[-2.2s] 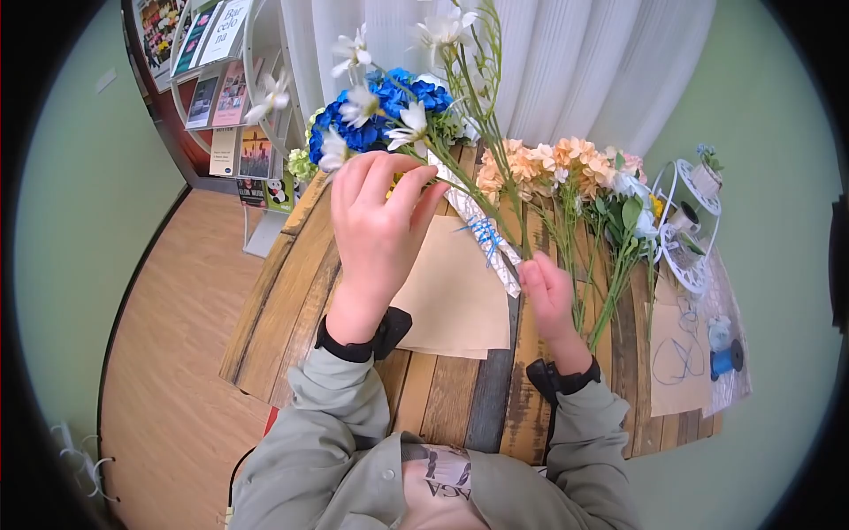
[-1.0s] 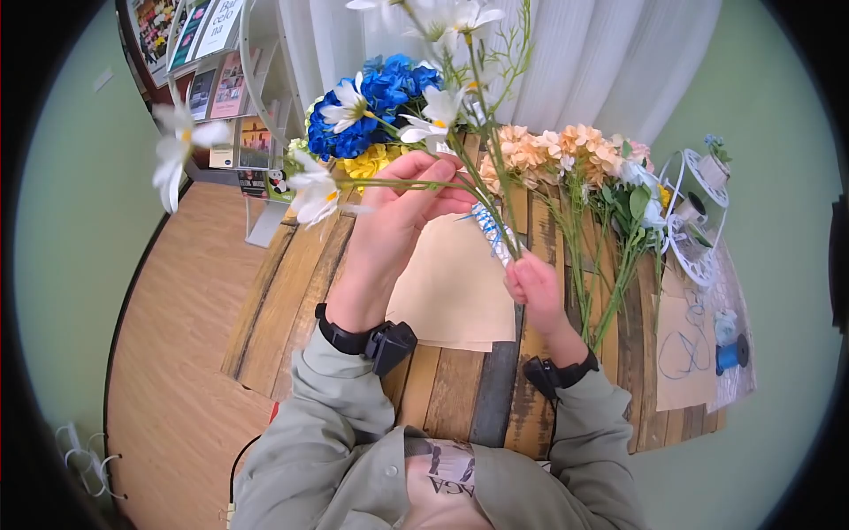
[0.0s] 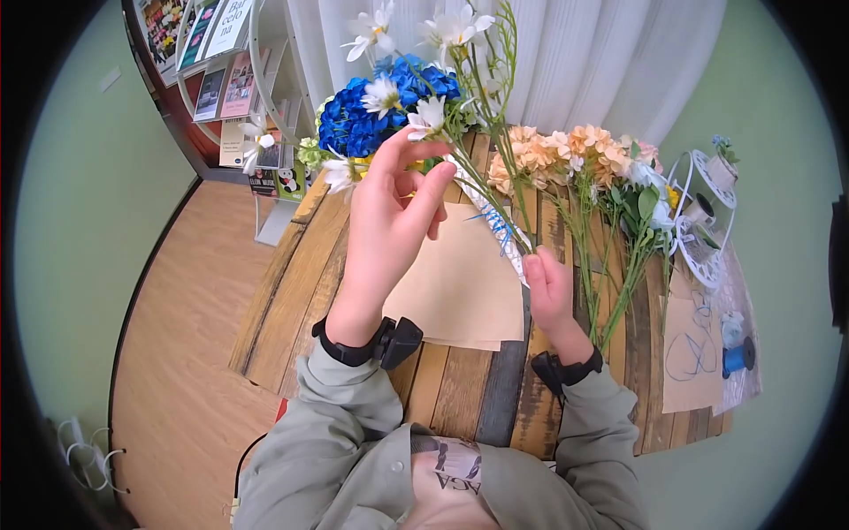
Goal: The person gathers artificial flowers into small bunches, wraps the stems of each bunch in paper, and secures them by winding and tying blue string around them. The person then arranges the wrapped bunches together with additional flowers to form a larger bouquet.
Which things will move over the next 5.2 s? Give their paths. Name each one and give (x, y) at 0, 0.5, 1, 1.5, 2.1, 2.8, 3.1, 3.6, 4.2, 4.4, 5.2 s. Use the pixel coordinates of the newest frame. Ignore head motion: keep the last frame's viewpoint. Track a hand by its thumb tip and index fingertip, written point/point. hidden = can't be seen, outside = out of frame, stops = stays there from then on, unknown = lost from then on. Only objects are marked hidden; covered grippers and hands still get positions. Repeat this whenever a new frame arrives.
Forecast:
bunch of white artificial daisies: (458, 132) (451, 131) (461, 137) (431, 131) (437, 138) (449, 138) (471, 129) (441, 121) (444, 119) (444, 122) (479, 127)
left hand: (448, 168)/(437, 149) (457, 180)/(442, 155) (464, 193)/(460, 173) (465, 177)/(465, 176) (471, 180)/(471, 168) (467, 175)/(460, 165) (477, 178)/(468, 175) (471, 185)/(459, 178) (454, 168)/(432, 141) (425, 155)/(407, 131) (467, 174)/(470, 176)
right hand: (532, 257)/(531, 270) (523, 262)/(523, 277) (530, 258)/(531, 272) (508, 268)/(508, 277) (525, 256)/(520, 270) (519, 261)/(515, 273) (535, 252)/(531, 253) (516, 259)/(519, 256) (517, 258)/(513, 255) (521, 255)/(522, 247) (521, 260)/(508, 265)

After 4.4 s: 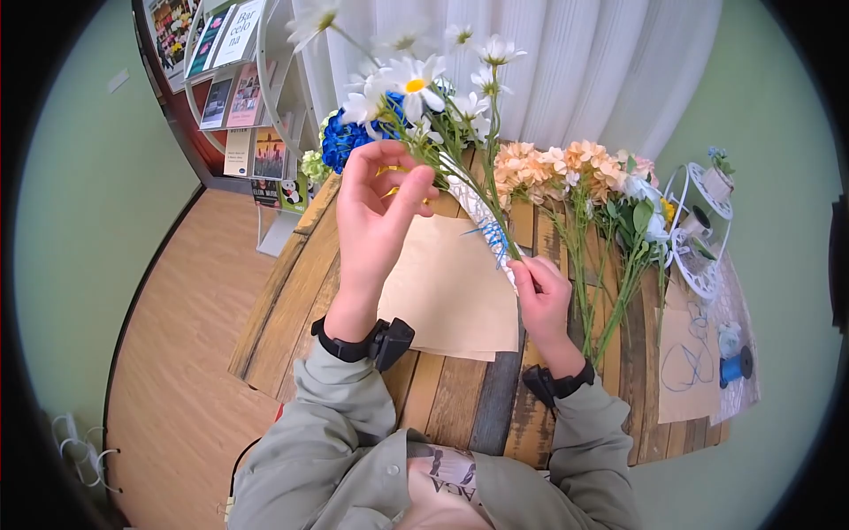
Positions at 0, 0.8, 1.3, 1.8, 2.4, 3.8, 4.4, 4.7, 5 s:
bunch of white artificial daisies: (440, 139) (473, 144) (453, 141) (444, 146) (441, 147) (468, 140) (445, 143) (441, 145) (444, 151)
left hand: (421, 171)/(405, 148) (459, 189)/(463, 190) (431, 187)/(421, 177) (417, 186)/(407, 178) (417, 175)/(406, 162) (401, 194)/(367, 185) (455, 188)/(445, 174) (458, 194)/(452, 186) (448, 184)/(457, 190)
right hand: (514, 266)/(515, 259) (513, 272)/(501, 276) (529, 260)/(531, 253) (519, 264)/(526, 256) (510, 271)/(513, 264) (529, 265)/(535, 253) (508, 276)/(514, 263) (508, 275)/(513, 264) (502, 280)/(490, 283)

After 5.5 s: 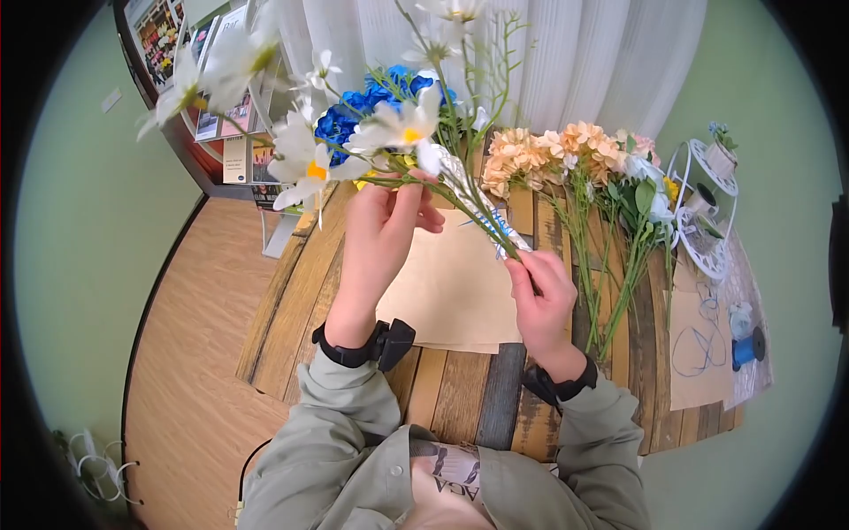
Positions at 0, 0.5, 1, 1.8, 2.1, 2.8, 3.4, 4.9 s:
bunch of white artificial daisies: (418, 152) (442, 151) (443, 143) (436, 142) (426, 140) (453, 131) (465, 135) (399, 139)
left hand: (414, 175)/(431, 186) (429, 184)/(432, 178) (420, 179)/(400, 159) (419, 172)/(400, 157) (416, 180)/(411, 173) (441, 187)/(427, 155) (480, 213)/(485, 222) (430, 168)/(441, 197)
right hand: (510, 264)/(515, 255) (503, 278)/(483, 282) (501, 276)/(486, 276) (493, 280)/(478, 282) (488, 283)/(473, 291) (501, 273)/(485, 281) (497, 260)/(479, 274) (503, 256)/(479, 270)

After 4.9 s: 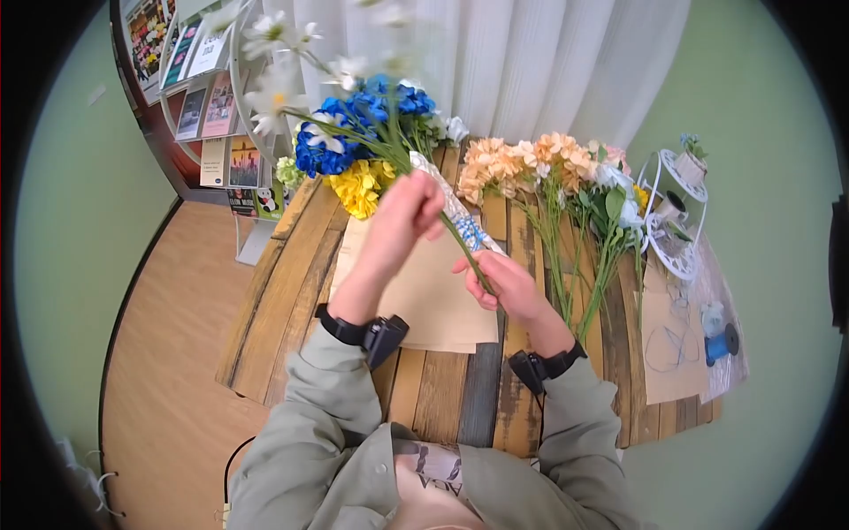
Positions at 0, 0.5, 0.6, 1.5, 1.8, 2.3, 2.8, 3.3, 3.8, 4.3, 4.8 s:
bunch of white artificial daisies: (387, 143) (411, 141) (403, 138) (365, 108) (353, 93) (376, 93) (377, 98) (392, 113) (437, 141) (397, 139) (363, 122)
white artificial daisy stem: hidden hidden hidden hidden (583, 235) (561, 232) (589, 194) (587, 158) (522, 135) (427, 128) hidden
left hand: (416, 171)/(425, 199) (448, 192)/(458, 208) (452, 197)/(460, 208) (398, 181)/(394, 191) (414, 177)/(418, 196) (427, 190)/(431, 207) (441, 190)/(444, 209) (457, 203)/(464, 221) (487, 229)/(504, 244) (450, 202)/(461, 216) (431, 186)/(438, 191)
right hand: (482, 255)/(458, 269) (471, 263)/(460, 280) (469, 262)/(465, 281) (532, 244)/(543, 237) (589, 266)/(592, 261) (564, 241)/(570, 244) (591, 210)/(594, 214) (595, 199)/(594, 207) (502, 194)/(499, 192) (472, 251)/(455, 244) (471, 246)/(442, 264)

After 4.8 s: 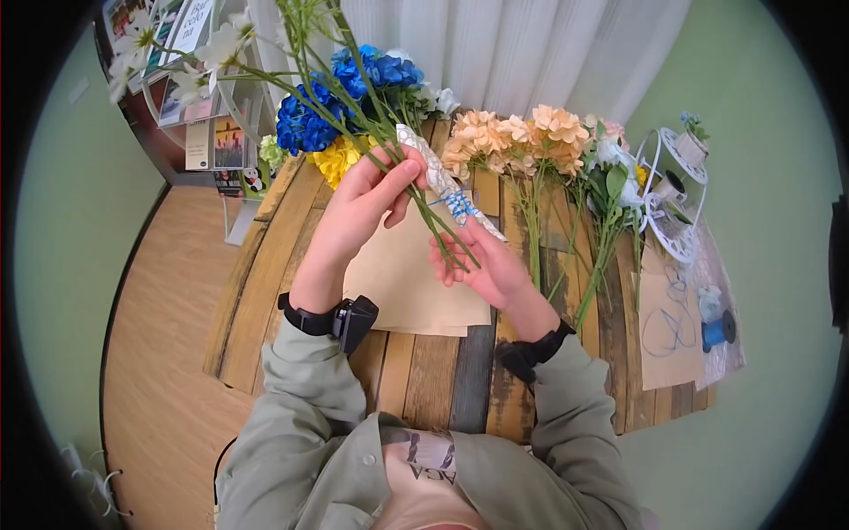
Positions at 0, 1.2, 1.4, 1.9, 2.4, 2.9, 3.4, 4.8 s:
bunch of white artificial daisies: (338, 93) (412, 95) (428, 90) (420, 61) (450, 59) (450, 73) (437, 69) (424, 83)
left hand: (413, 160)/(423, 166) (460, 212)/(466, 216) (455, 210)/(447, 204) (441, 132)/(457, 94) (446, 124)/(459, 104) (449, 151)/(452, 142) (448, 142)/(436, 148) (404, 106)/(396, 71)
right hand: (460, 225)/(429, 245) (462, 231)/(455, 239) (480, 218)/(474, 240) (498, 212)/(500, 235) (495, 217)/(494, 250) (503, 210)/(502, 238) (494, 219)/(486, 248) (502, 214)/(506, 237)

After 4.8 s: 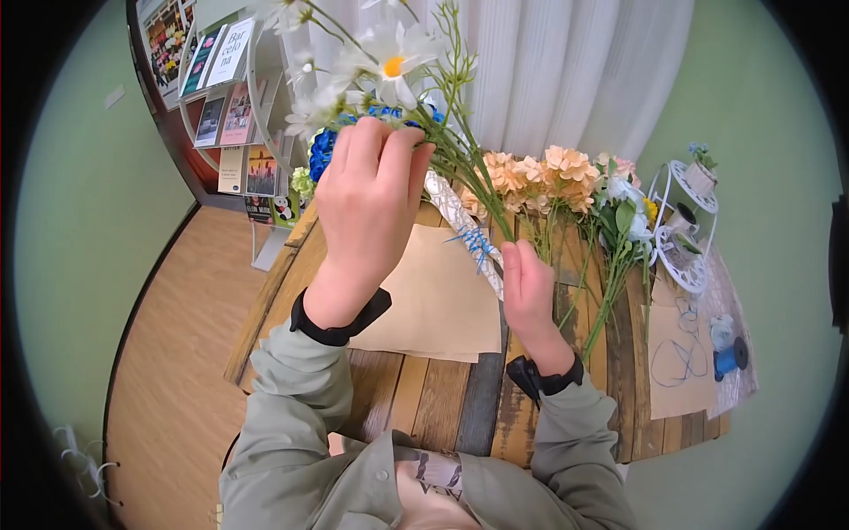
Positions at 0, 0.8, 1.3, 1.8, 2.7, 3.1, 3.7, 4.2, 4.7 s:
bunch of white artificial daisies: (438, 132) (442, 135) (444, 131) (438, 132) (485, 134) (498, 135) (484, 127) (480, 130) (488, 143)
left hand: (420, 153)/(413, 125) (431, 170)/(416, 150) (392, 169)/(397, 148) (392, 149)/(384, 131) (395, 145)/(384, 111) (474, 157)/(451, 115) (476, 157)/(473, 131) (501, 199)/(503, 163) (477, 187)/(468, 128)
right hand: (506, 246)/(510, 267) (510, 243)/(507, 268) (514, 244)/(514, 267) (503, 247)/(509, 268) (524, 237)/(517, 261) (519, 241)/(514, 266) (521, 237)/(518, 254) (509, 247)/(500, 268) (512, 250)/(507, 273)

